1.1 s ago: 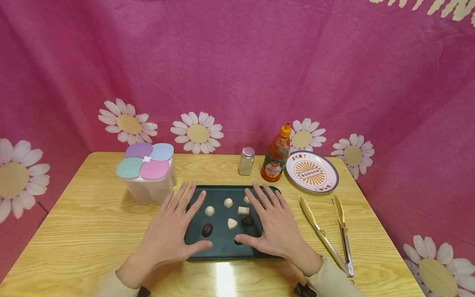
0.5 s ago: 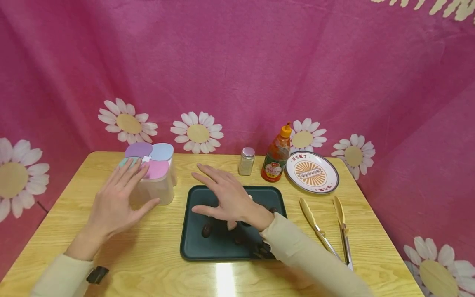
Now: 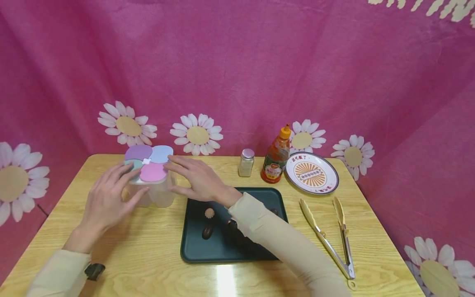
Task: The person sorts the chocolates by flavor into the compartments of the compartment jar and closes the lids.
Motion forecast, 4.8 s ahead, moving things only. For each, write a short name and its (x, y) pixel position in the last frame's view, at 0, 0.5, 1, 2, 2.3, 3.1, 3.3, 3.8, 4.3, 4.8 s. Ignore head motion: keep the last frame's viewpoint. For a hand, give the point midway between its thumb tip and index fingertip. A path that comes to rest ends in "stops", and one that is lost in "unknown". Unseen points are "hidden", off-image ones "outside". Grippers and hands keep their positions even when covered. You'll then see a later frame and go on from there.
left hand: (150, 178) (152, 177) (152, 177) (154, 180) (153, 179) (152, 177) (151, 176) (148, 168) (149, 158) (147, 157)
right hand: (174, 177) (169, 173) (168, 175) (166, 179) (165, 178) (165, 176) (166, 174) (167, 165) (168, 157) (182, 157)

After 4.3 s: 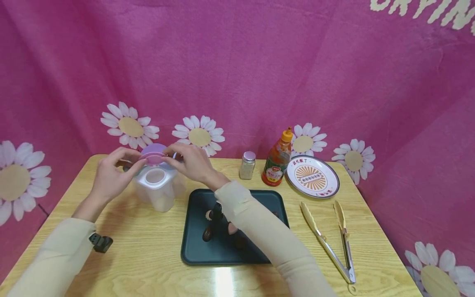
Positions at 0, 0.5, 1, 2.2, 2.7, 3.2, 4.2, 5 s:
metal tongs with yellow tips: (333, 236) (333, 236) (333, 236) (333, 236) (332, 236) (332, 237) (339, 233) (320, 234)
right hand: (170, 158) (184, 158) (235, 175) (335, 230) (337, 237) (336, 244) (345, 235) (326, 235)

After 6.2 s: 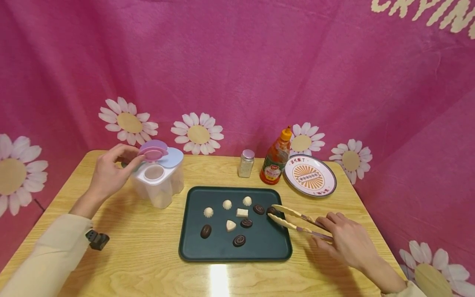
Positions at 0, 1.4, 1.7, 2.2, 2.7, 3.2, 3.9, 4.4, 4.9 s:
metal tongs with yellow tips: (309, 226) (226, 183) (210, 176) (195, 171) (205, 173) (250, 185) (295, 209) (297, 219) (295, 221)
small round dark chocolate: (272, 211) (184, 174) (167, 170) (154, 169) (165, 201) stops
right hand: (315, 227) (238, 183) (221, 177) (208, 171) (218, 174) (256, 186) (300, 208) (305, 220) (302, 222)

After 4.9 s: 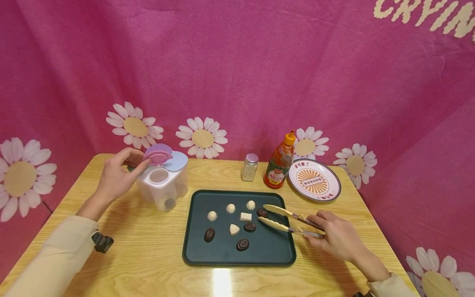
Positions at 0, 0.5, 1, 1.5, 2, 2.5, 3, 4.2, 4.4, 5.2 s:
metal tongs with yellow tips: (299, 225) (298, 225) (293, 211) (260, 193) (228, 179) (206, 172) (200, 172) (260, 195) (274, 205) (289, 233)
oval swirled dark chocolate: (262, 213) (262, 213) (255, 199) (220, 186) (189, 175) (165, 170) (159, 171) (165, 196) stops
right hand: (306, 226) (304, 225) (299, 211) (269, 194) (241, 179) (218, 171) (212, 171) (270, 194) (281, 205) (298, 233)

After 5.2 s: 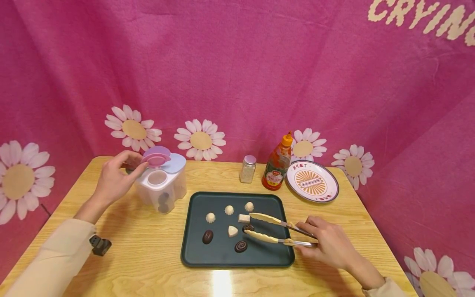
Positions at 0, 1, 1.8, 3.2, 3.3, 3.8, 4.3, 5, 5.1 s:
metal tongs with yellow tips: (287, 233) (287, 239) (264, 213) (200, 175) (200, 176) (215, 180) (246, 194) (275, 237) (277, 241)
oval swirled dark chocolate: (248, 229) (248, 229) (221, 203) (159, 173) (158, 173) hidden hidden hidden hidden
right hand: (296, 234) (295, 239) (272, 213) (213, 176) (213, 175) (226, 180) (257, 194) (284, 235) (285, 239)

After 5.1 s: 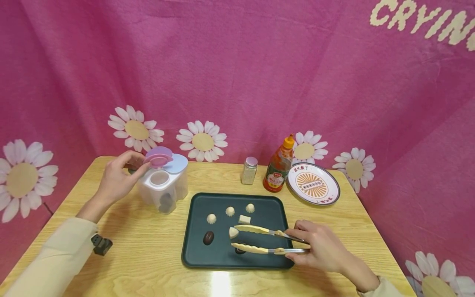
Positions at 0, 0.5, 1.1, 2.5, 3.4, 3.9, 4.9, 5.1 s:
metal tongs with yellow tips: (278, 243) (279, 253) (284, 253) (241, 194) (203, 176) (204, 176) (251, 217) (250, 228)
oval swirled dark chocolate: (240, 251) (240, 251) (244, 246) (200, 188) (164, 173) hidden hidden hidden
right hand: (286, 241) (286, 251) (289, 252) (250, 195) (216, 177) (216, 176) (260, 217) (260, 226)

